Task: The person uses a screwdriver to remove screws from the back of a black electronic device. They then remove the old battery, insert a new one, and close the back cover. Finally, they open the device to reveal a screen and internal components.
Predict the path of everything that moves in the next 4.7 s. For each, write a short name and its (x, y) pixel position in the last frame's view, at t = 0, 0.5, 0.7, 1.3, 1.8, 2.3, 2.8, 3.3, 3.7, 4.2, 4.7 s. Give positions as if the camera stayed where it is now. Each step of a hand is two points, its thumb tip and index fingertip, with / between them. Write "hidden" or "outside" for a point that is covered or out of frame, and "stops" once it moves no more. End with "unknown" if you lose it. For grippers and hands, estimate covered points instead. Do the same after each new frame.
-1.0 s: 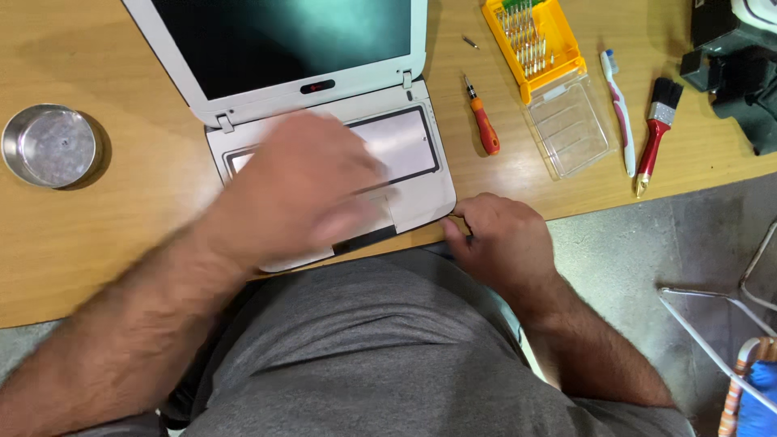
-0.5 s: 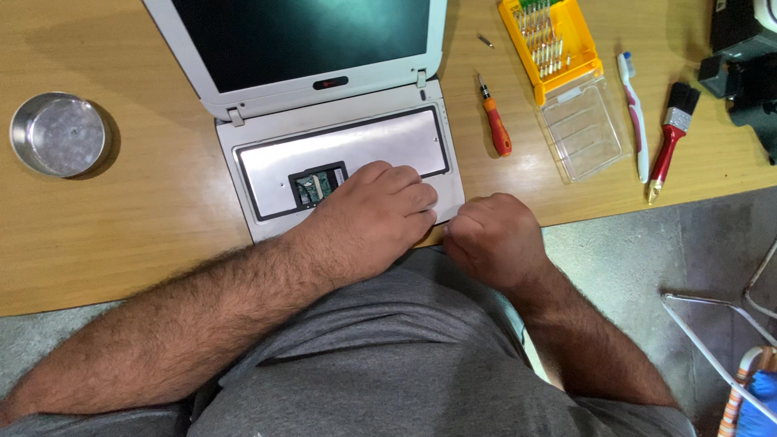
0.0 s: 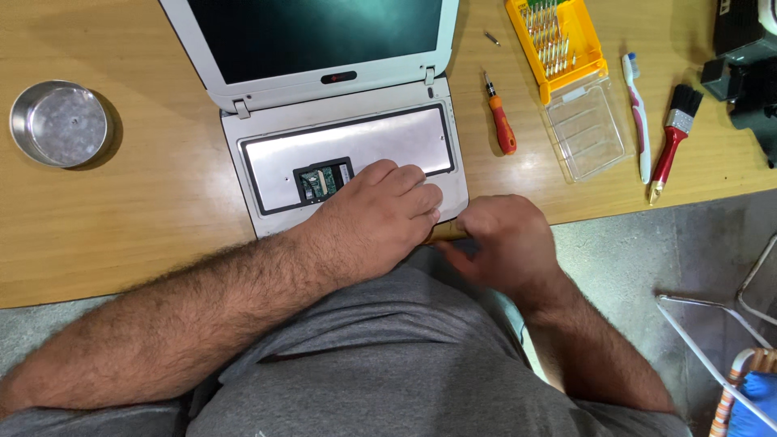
left hand: (436, 211)/(423, 210) (435, 215)/(426, 209) (433, 216)/(423, 211) (419, 231)/(423, 218) (411, 232)/(417, 223) (418, 227)/(413, 217) (331, 252)/(326, 244) (319, 246)/(317, 238) (296, 248)/(298, 240) (189, 136)/(148, 64) outside
right hand: (440, 241)/(465, 234) (435, 234)/(459, 241) (423, 259)/(450, 258) (428, 262)/(451, 263) (416, 259)/(436, 264) (510, 259)/(530, 280) (440, 208)/(448, 199) (415, 219)/(435, 211) (400, 229)/(427, 227) (437, 222)/(451, 213) (425, 223)/(442, 219)

